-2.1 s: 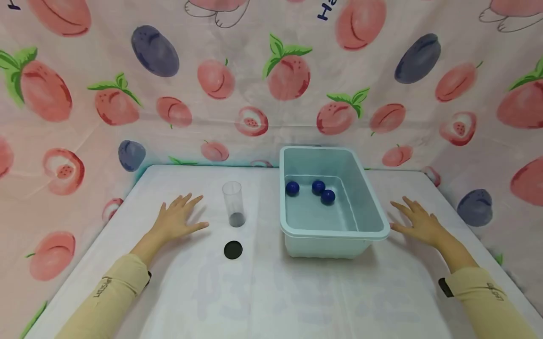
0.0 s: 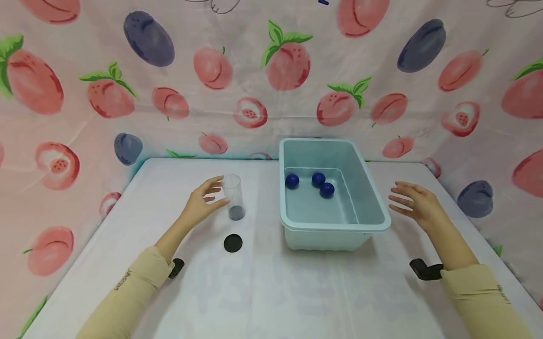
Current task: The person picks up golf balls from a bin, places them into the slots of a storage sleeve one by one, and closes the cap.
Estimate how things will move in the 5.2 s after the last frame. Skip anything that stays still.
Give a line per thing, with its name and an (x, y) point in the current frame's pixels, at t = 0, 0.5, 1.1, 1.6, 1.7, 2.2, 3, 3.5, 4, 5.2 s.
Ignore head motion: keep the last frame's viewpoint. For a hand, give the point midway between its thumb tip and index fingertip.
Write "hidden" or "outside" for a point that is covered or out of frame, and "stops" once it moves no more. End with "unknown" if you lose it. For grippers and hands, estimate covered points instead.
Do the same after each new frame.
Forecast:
blue golf ball: (327, 189) (327, 189) (327, 189) (327, 189) (327, 189) (327, 189) (327, 189) (327, 189) (326, 191) (317, 181)
right hand: (398, 184) (395, 171) (387, 155) (360, 146) (357, 145) (335, 144) (327, 159) (325, 174) (328, 184) (320, 176)

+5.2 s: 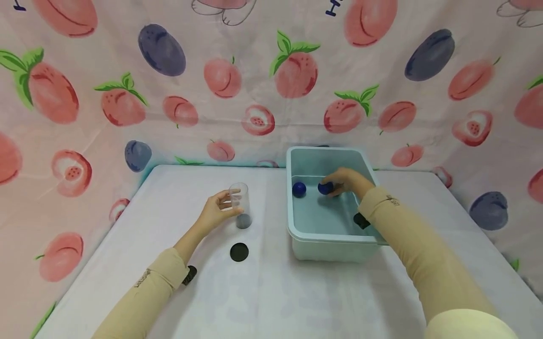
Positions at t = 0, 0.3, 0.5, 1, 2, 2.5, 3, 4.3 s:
clear plastic storage sleeve: (241, 205) (242, 205) (244, 203) (249, 195) (265, 186) (267, 187) (267, 192) (261, 189)
blue golf ball: (325, 187) (322, 180) (322, 175) (318, 166) (302, 158) (288, 163) (254, 207) (253, 201)
left hand: (243, 200) (244, 198) (246, 195) (255, 186) (274, 177) (278, 178) (277, 183) (268, 183)
right hand: (328, 182) (326, 172) (324, 169) (322, 159) (302, 154) (296, 154) (297, 159) (305, 157)

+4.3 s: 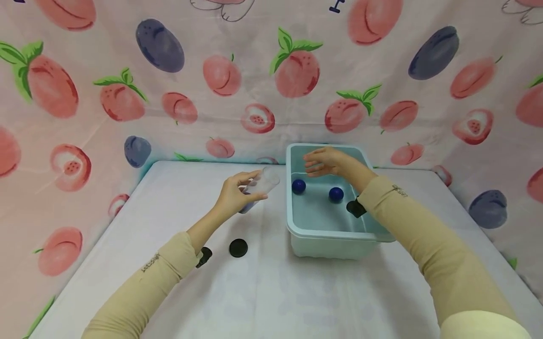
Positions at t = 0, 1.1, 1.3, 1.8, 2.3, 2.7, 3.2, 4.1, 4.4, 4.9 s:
clear plastic storage sleeve: (258, 190) (240, 198) (237, 199) (231, 203) (235, 203) (237, 203) (245, 201) (257, 195) (261, 193) (266, 193)
blue golf ball: (247, 204) (229, 213) (226, 215) (221, 219) (224, 219) (226, 219) (233, 218) (246, 211) (250, 208) (255, 207)
blue golf ball: (299, 186) (299, 186) (299, 186) (298, 190) (298, 194) (298, 189) (298, 182) (306, 171) (305, 164) (301, 170)
left hand: (265, 184) (248, 191) (244, 192) (237, 196) (241, 196) (244, 197) (251, 195) (264, 187) (268, 185) (273, 184)
right hand: (305, 158) (305, 177) (305, 180) (302, 185) (300, 186) (300, 184) (299, 177) (307, 166) (307, 159) (303, 163)

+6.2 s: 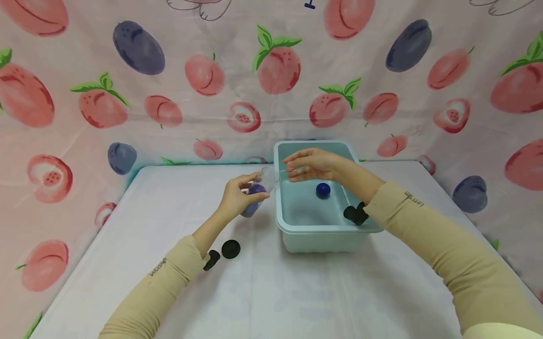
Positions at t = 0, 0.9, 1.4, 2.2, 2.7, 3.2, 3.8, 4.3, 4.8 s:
clear plastic storage sleeve: (260, 192) (254, 193) (248, 193) (239, 195) (237, 196) (237, 198) (235, 199) (238, 198) (241, 198)
blue golf ball: (249, 208) (244, 209) (237, 210) (229, 212) (227, 212) (227, 214) (225, 215) (228, 214) (232, 214)
blue golf ball: (257, 193) (251, 195) (244, 195) (236, 197) (235, 197) (235, 199) (233, 200) (236, 199) (238, 200)
blue golf ball: (322, 190) (322, 190) (322, 190) (322, 190) (322, 190) (322, 190) (322, 191) (320, 182) (319, 176)
left hand: (266, 183) (261, 184) (254, 184) (245, 186) (243, 187) (243, 188) (241, 189) (244, 189) (247, 189)
right hand: (289, 163) (293, 166) (302, 163) (313, 164) (320, 169) (322, 173) (321, 189) (316, 180) (317, 173)

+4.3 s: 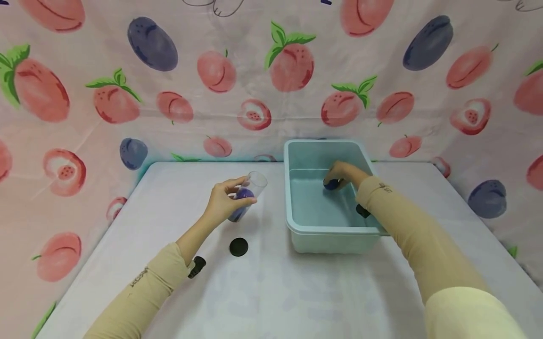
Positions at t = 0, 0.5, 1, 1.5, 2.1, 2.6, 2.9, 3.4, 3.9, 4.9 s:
clear plastic storage sleeve: (248, 197) (250, 197) (252, 197) (260, 195) (265, 192) (270, 190) (271, 189) (270, 191) (263, 192) (236, 194)
blue golf ball: (238, 213) (241, 213) (242, 213) (250, 212) (256, 209) (260, 207) (261, 207) (261, 208) (255, 210) (231, 211)
blue golf ball: (245, 198) (248, 198) (250, 198) (257, 197) (262, 194) (267, 192) (268, 191) (267, 195) (261, 197) (235, 199)
blue golf ball: (331, 183) (332, 176) (325, 169) (320, 162) (315, 157) (301, 161) (292, 165) (276, 180) (269, 182) (238, 184)
left hand: (254, 188) (257, 188) (258, 188) (266, 186) (272, 183) (277, 180) (278, 179) (277, 180) (270, 182) (241, 186)
right hand: (326, 180) (327, 173) (320, 166) (317, 156) (312, 151) (299, 155) (294, 154) (293, 154) (291, 152) (272, 187)

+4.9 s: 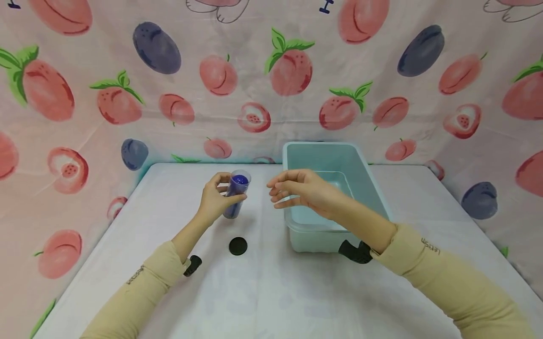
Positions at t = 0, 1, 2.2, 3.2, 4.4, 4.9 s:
clear plastic storage sleeve: (237, 194) (223, 201) (219, 203) stops
black round cap: (238, 246) (238, 246) (238, 246) (238, 246) (239, 233) (238, 225)
blue golf ball: (232, 211) (222, 216) stops
blue golf ball: (235, 199) (223, 204) (219, 206) stops
blue golf ball: (239, 184) (223, 190) (217, 193) stops
left hand: (241, 186) (225, 192) (220, 198) (220, 202) stops
right hand: (272, 187) (244, 243) (239, 242) (237, 246) (236, 235) (234, 227)

